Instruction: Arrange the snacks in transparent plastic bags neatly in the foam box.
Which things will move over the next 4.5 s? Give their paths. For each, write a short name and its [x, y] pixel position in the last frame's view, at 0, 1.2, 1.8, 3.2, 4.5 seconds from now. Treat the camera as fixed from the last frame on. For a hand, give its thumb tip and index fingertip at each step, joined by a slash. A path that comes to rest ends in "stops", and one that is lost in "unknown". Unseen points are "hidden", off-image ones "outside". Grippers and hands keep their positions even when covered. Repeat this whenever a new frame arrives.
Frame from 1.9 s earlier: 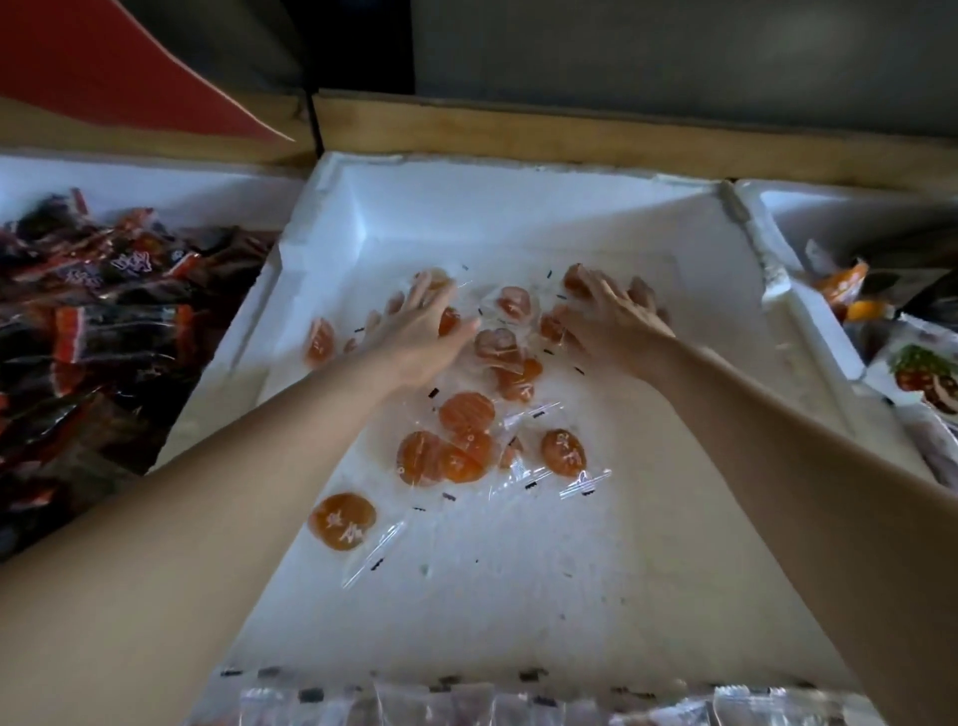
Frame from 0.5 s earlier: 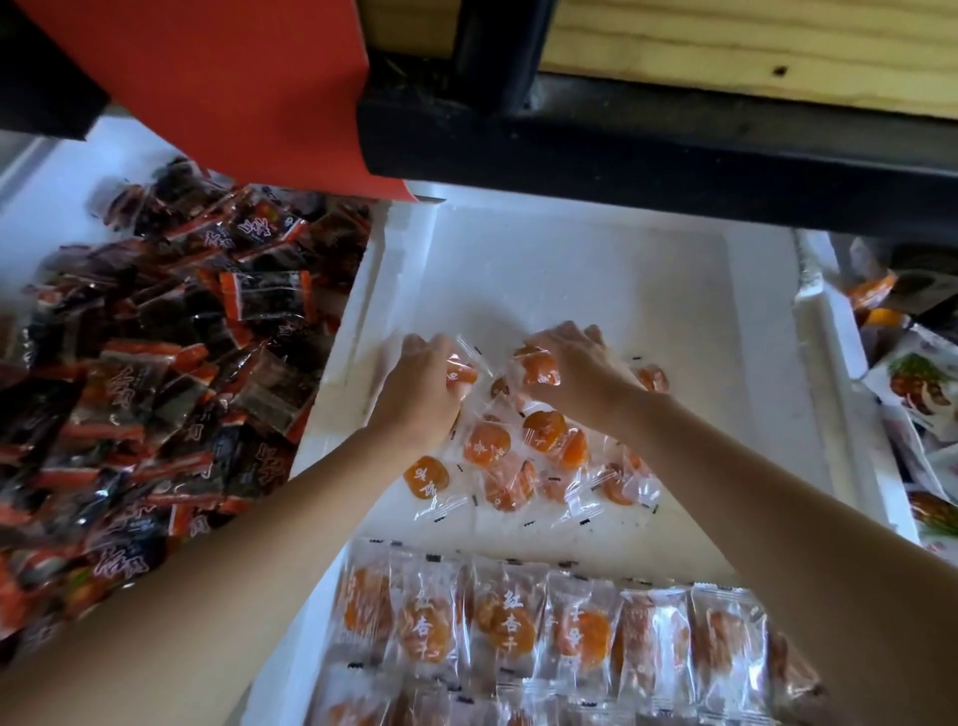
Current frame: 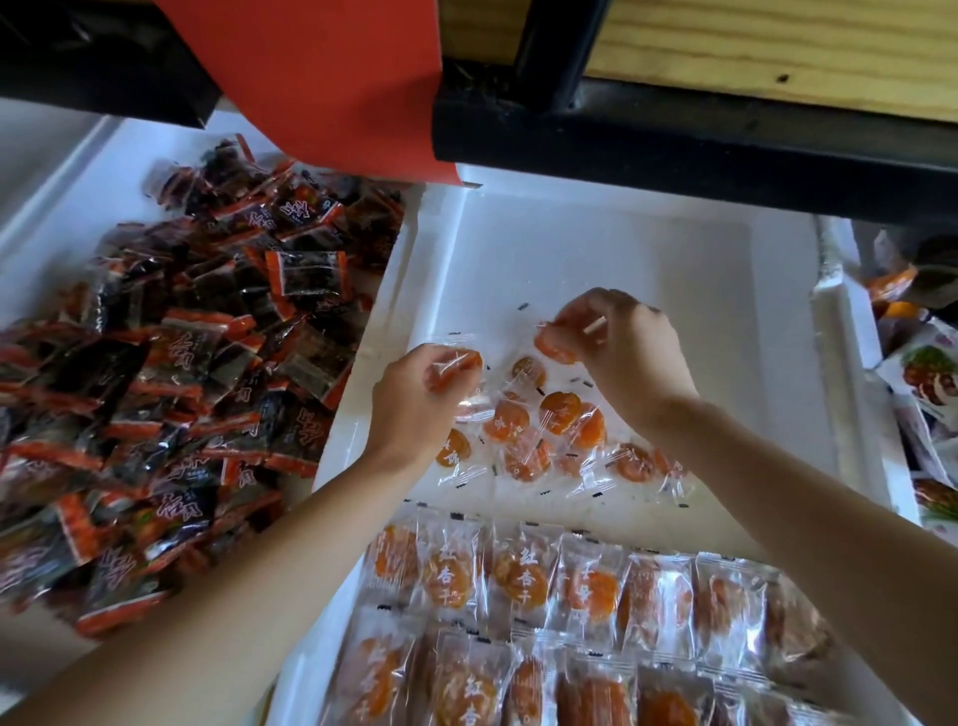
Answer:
orange apricot packet: hidden [518, 467] [520, 462] [383, 670] [370, 691]
orange apricot packet: hidden [465, 453] [411, 473] [247, 593] [396, 566]
orange apricot packet: [557, 343] [397, 431] [382, 456] [251, 562] [256, 624]
orange apricot packet: [455, 368] [380, 429] [367, 456] [212, 575] [218, 636]
left hand: [478, 363]/[472, 352] [410, 417]/[404, 408] [429, 436]/[391, 394] [260, 548]/[224, 491] [246, 594]/[262, 566]
right hand: [545, 323]/[555, 324] [475, 426]/[471, 422] [505, 442]/[493, 402] [359, 608]/[359, 589] [399, 508]/[405, 495]

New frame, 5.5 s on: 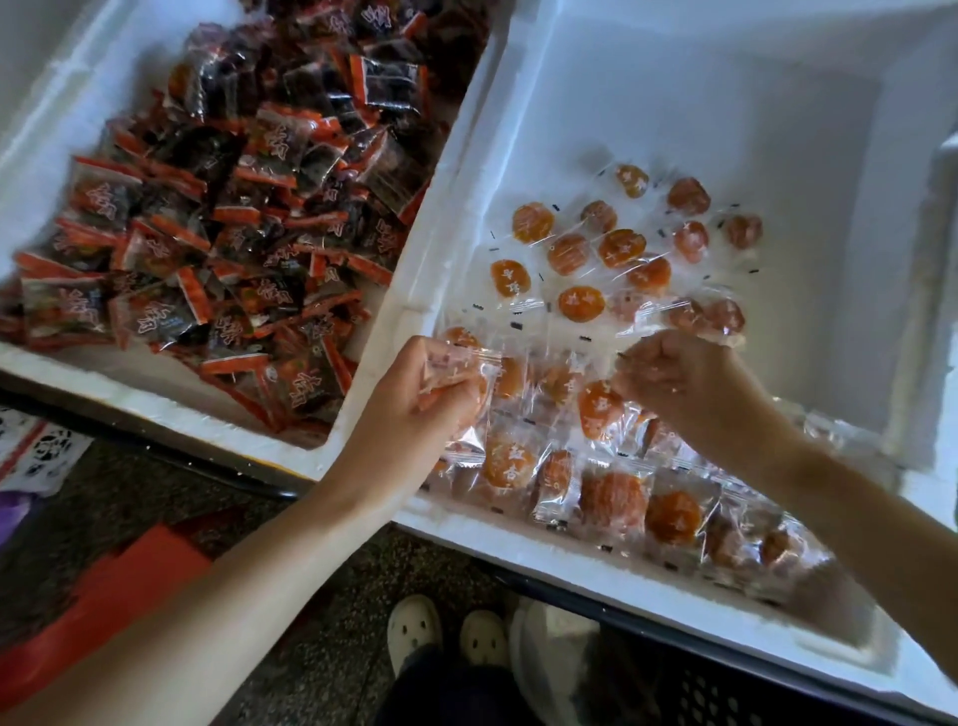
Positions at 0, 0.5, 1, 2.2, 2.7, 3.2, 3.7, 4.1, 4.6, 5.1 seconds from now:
orange apricot packet: [621, 247] [621, 247] [621, 247] [621, 247] [610, 240] [563, 240] [571, 225] [560, 241] [562, 249] [627, 267]
orange apricot packet: [648, 272] [648, 272] [648, 272] [648, 272] [648, 272] [669, 247] [600, 243] [583, 258] [587, 255] [660, 287]
brown apricot packet: [686, 316] [686, 316] [686, 316] [686, 316] [686, 316] [672, 301] [658, 288] [648, 277] [668, 298] [689, 322]
orange apricot packet: [602, 409] [562, 484] hidden [562, 482] stops
orange apricot packet: [454, 392] [518, 408] [619, 448] [623, 498] stops
left hand: [489, 377]/[482, 361] [543, 417]/[540, 373] [604, 466]/[610, 410] [637, 263]/[643, 222] [625, 246]/[608, 241] [574, 226]/[571, 218] [610, 224]/[594, 215] [591, 247]/[582, 217] [580, 218]/[570, 220] [670, 255]/[641, 229]
right hand: [603, 378]/[611, 369] [569, 448]/[577, 406] [640, 433]/[638, 415] [661, 271]/[679, 233] [678, 267]/[689, 247] [649, 247]/[676, 234] [643, 230]/[634, 212] [625, 290]/[662, 237] [676, 220]/[670, 225] [740, 287]/[752, 265]

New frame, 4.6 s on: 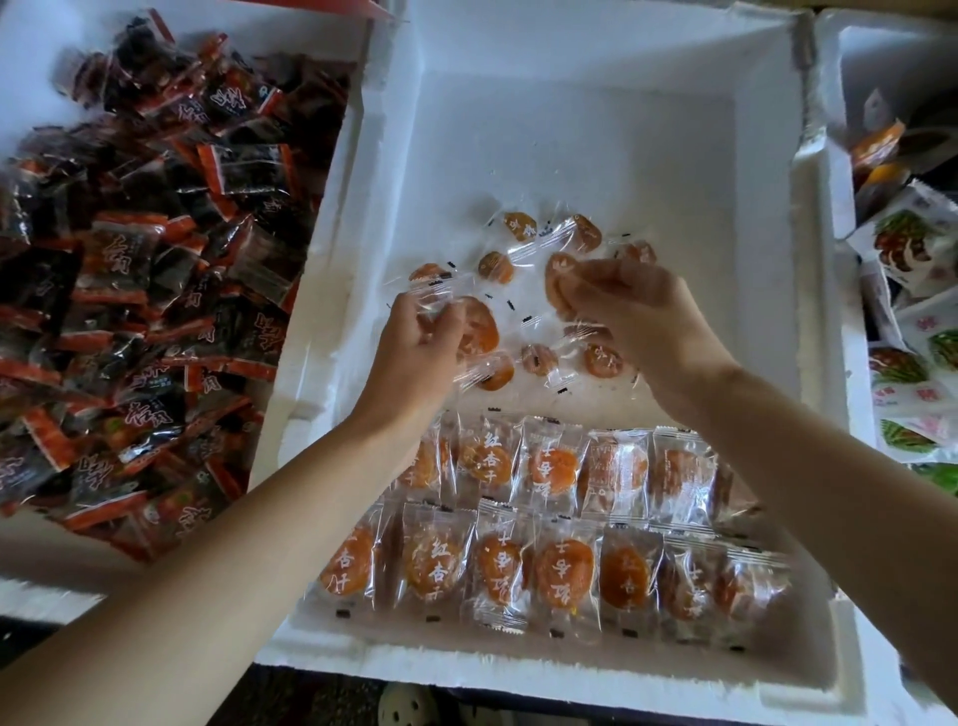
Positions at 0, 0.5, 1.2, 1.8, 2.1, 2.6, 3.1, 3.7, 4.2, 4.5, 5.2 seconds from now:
orange apricot packet: [449, 322] [514, 334] [550, 359] [531, 402] [563, 439] [609, 493] [632, 503] [704, 585] [787, 574] [771, 619] [771, 611]
orange apricot packet: [473, 326] [545, 353] [579, 380] [560, 427] [594, 465] [652, 522] [703, 589] [701, 594] stops
red-orange apricot packet: [564, 281] [589, 286] stops
brown apricot packet: [578, 339] [601, 361] stops
reddish apricot packet: [603, 359] [644, 352] [710, 305] [639, 563] [626, 578] stops
pale brown apricot packet: [747, 587] [747, 587] [747, 587] hidden hidden hidden hidden [646, 523] [644, 510] [664, 513] [810, 479]
left hand: [458, 290]/[454, 288] [554, 316]/[523, 291] [592, 344]/[556, 320] [592, 390]/[535, 359] [609, 432]/[575, 421] [705, 504]/[637, 494] [666, 515]/[646, 463] [753, 599]/[696, 510] [696, 536]/[686, 493] [703, 545]/[713, 486] [741, 493]/[728, 416]
right hand: [553, 278]/[551, 282] [638, 323]/[646, 299] [685, 295]/[704, 295] [642, 527]/[634, 523] [631, 540]/[621, 500] [671, 514]/[676, 481] [696, 563]/[699, 540] [688, 543]/[702, 485] [796, 557]/[819, 536] [775, 573]/[750, 533] [810, 444]/[809, 425]

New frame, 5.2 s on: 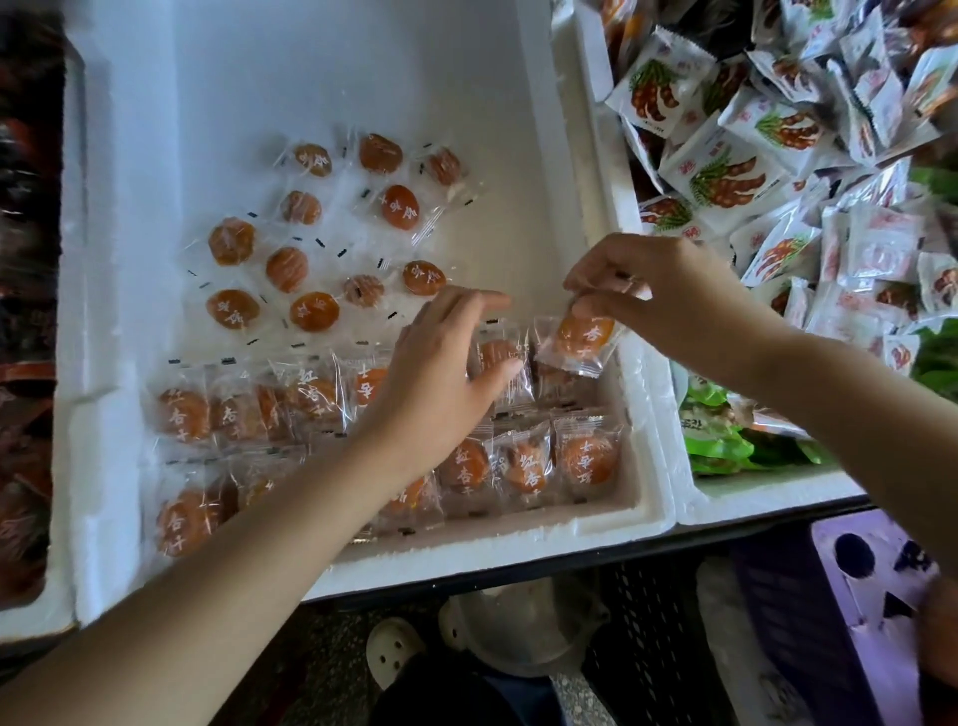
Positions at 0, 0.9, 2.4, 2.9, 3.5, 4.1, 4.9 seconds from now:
red-orange apricot packet: [398, 207] [398, 207] hidden [404, 221] [403, 210] [493, 358] [491, 367]
small pale apricot packet: [364, 290] [364, 290] [290, 247] [234, 261] [266, 267] [349, 294] [341, 342]
brown apricot packet: [424, 277] hidden [317, 243] [249, 255] [278, 258] [359, 285] [436, 294]
pale brown apricot packet: [584, 332] [567, 371] stops
left hand: [523, 360]/[510, 295] [467, 315]/[455, 258] [349, 228]/[347, 237] [276, 256]/[265, 222] [301, 255]/[296, 239] [391, 285]/[381, 269] [370, 331]/[370, 320]
right hand: [570, 300]/[565, 283] [500, 282]/[485, 238] [324, 229]/[338, 210] [403, 244]/[404, 179] [402, 225]/[411, 207] [474, 320]/[454, 311] [440, 277]/[437, 253]

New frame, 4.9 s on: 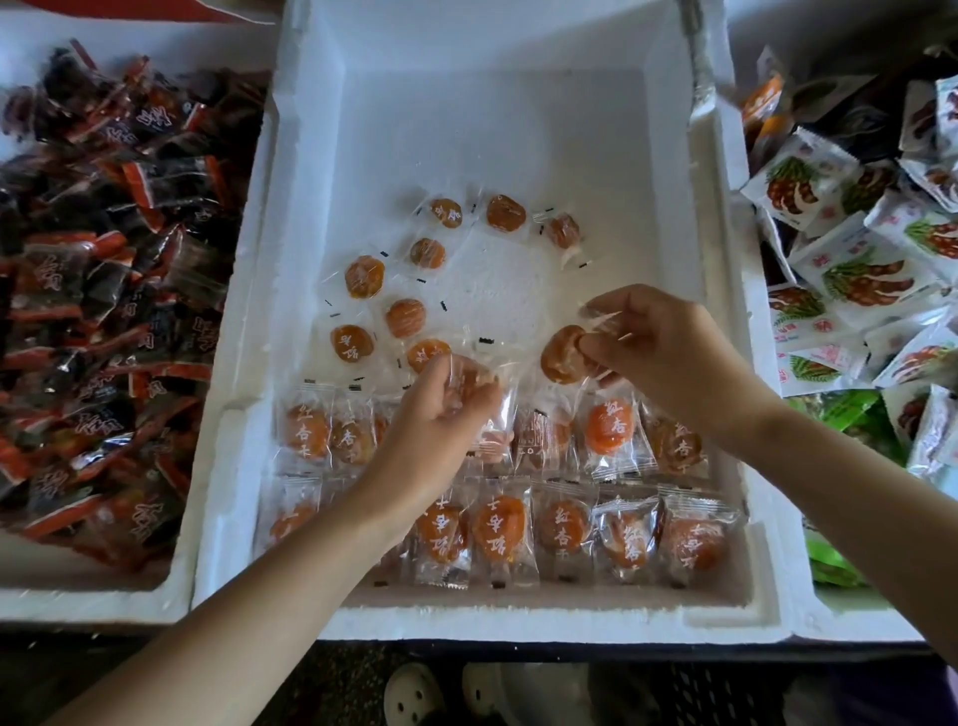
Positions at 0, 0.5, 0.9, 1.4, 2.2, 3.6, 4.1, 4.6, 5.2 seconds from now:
orange apricot packet: [406, 316] [406, 316] [406, 316] [406, 316] [405, 328] [284, 316] [255, 314] [176, 305] [130, 341]
reddish-brown apricot packet: [563, 231] [563, 231] [563, 231] [563, 231] [556, 248] [310, 310] [279, 303] hidden hidden
orange apricot packet: [428, 355] [428, 355] [428, 355] [428, 355] [428, 355] [438, 365] [320, 243] [194, 290] [147, 327]
small pale apricot packet: [474, 389] [470, 399] [503, 386] [483, 418] [483, 441] stops
brown apricot packet: [567, 355] [553, 415] [551, 425] stops
left hand: [506, 383]/[507, 372] [489, 412]/[486, 369] [476, 413]/[476, 373] [436, 429]/[440, 347] [420, 342]/[414, 297] [319, 305]/[315, 300] [275, 287]/[273, 286] [242, 291]/[203, 271] [206, 328]/[158, 310]
right hand: [576, 341]/[576, 317] [549, 385]/[537, 352] [495, 354]/[485, 345] [459, 386]/[447, 365] [542, 259]/[544, 237] [445, 361]/[442, 336] [358, 252]/[361, 251] [309, 285]/[306, 272] [332, 381]/[337, 317]

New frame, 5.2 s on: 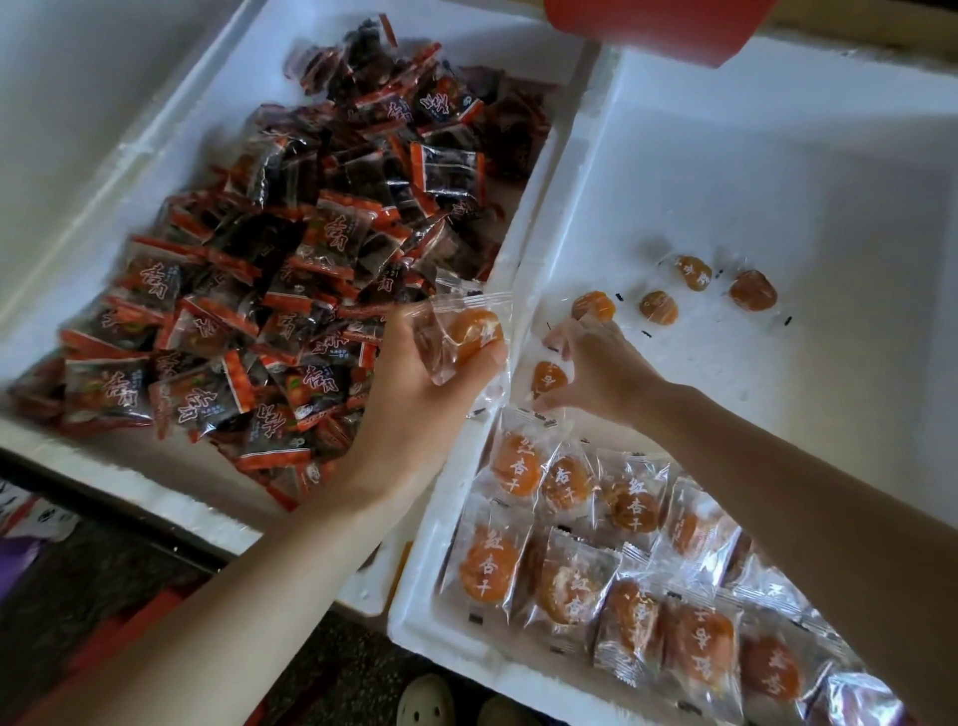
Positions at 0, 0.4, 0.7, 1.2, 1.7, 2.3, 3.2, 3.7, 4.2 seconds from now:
amber apricot packet: [549, 380] [613, 331] [640, 469] [632, 531] [632, 531] [632, 531] [632, 531] [632, 531] hidden
orange apricot packet: [446, 338] [447, 357] [460, 382] [514, 446] [515, 479] [437, 447] [468, 486] [401, 481] [468, 524]
reddish-brown apricot packet: hidden hidden hidden hidden hidden [484, 448] [530, 505] [524, 451] [511, 493]
orange apricot packet: [474, 332] [477, 355] [494, 380] [558, 448] [590, 506] [558, 485] [577, 519] stops
left hand: [509, 345]/[475, 314] [508, 366]/[475, 332] [524, 385]/[490, 352] [584, 460]/[548, 412] [594, 467]/[548, 431] [494, 425]/[466, 421] [538, 496]/[507, 453] [441, 456]/[425, 456] [494, 520]/[470, 466]
right hand: [530, 406]/[545, 341] [608, 309]/[614, 296] [619, 429]/[616, 432] [630, 427]/[620, 390] [582, 470]/[596, 442] [560, 448]/[551, 431] [538, 479]/[544, 440] [517, 399]/[506, 399] [526, 412]/[506, 419]

